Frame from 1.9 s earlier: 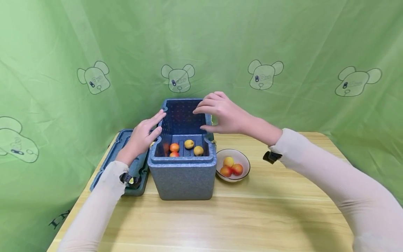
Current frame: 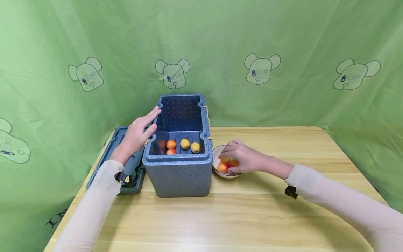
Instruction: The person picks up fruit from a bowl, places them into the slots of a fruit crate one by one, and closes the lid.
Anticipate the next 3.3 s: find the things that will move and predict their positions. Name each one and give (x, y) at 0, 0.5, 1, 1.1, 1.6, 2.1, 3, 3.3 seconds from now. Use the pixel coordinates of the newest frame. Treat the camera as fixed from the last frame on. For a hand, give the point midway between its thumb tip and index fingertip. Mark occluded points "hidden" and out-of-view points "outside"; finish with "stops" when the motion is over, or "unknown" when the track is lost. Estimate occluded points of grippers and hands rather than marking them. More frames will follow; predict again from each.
orange-red peach: (223, 168) (221, 166) (221, 166) (221, 166) (220, 160) (222, 143) (220, 102) (208, 99)
right hand: (234, 163) (231, 165) (230, 166) (229, 166) (229, 161) (231, 144) (231, 105) (219, 102)

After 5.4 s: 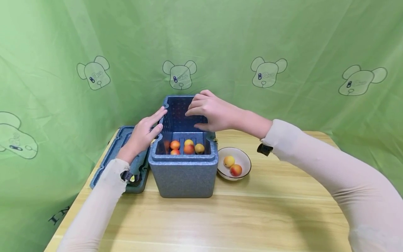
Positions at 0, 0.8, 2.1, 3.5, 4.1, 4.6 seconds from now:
red and yellow peach: (236, 170) (236, 170) (236, 170) (231, 169) (231, 167) (230, 155)
right hand: (201, 122) (210, 120) (245, 154) (239, 169) (239, 167) (240, 156)

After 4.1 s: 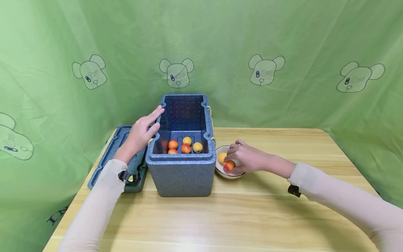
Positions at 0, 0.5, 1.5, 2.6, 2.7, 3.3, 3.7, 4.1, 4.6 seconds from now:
red and yellow peach: (229, 165) (228, 154) (227, 116) (199, 106) (197, 107) (193, 112) (193, 114) hidden hidden
right hand: (238, 165) (238, 155) (238, 119) (211, 107) (209, 108) (203, 114) (203, 116) (202, 117) (205, 114)

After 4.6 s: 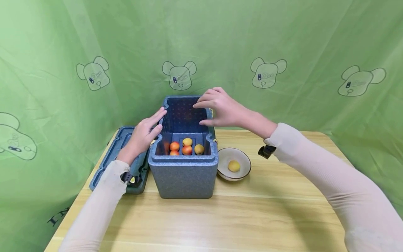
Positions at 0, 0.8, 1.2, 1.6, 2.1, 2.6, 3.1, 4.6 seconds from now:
right hand: (207, 116) (232, 113) (242, 125) (244, 141) (243, 157) (243, 163) (242, 164) (241, 161)

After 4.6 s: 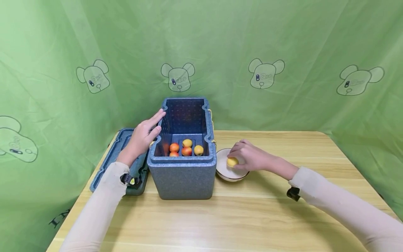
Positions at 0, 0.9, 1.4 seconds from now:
yellow lemon: (232, 162) (230, 126) (221, 111)
right hand: (240, 161) (240, 127) (232, 112)

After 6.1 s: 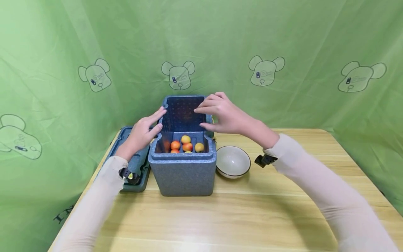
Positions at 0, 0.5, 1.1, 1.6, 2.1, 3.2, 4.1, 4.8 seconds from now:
blue-gray foam crate lid: (127, 157) (127, 157) (127, 157) (127, 157) (127, 157) (125, 155) (113, 126) (116, 81)
left hand: (174, 117) (168, 114) (137, 124) (124, 138) (121, 145) (121, 154) (103, 131) (103, 97)
right hand: (207, 119) (204, 113) (155, 126) (115, 151) (136, 154) (153, 163) (143, 144) (158, 114)

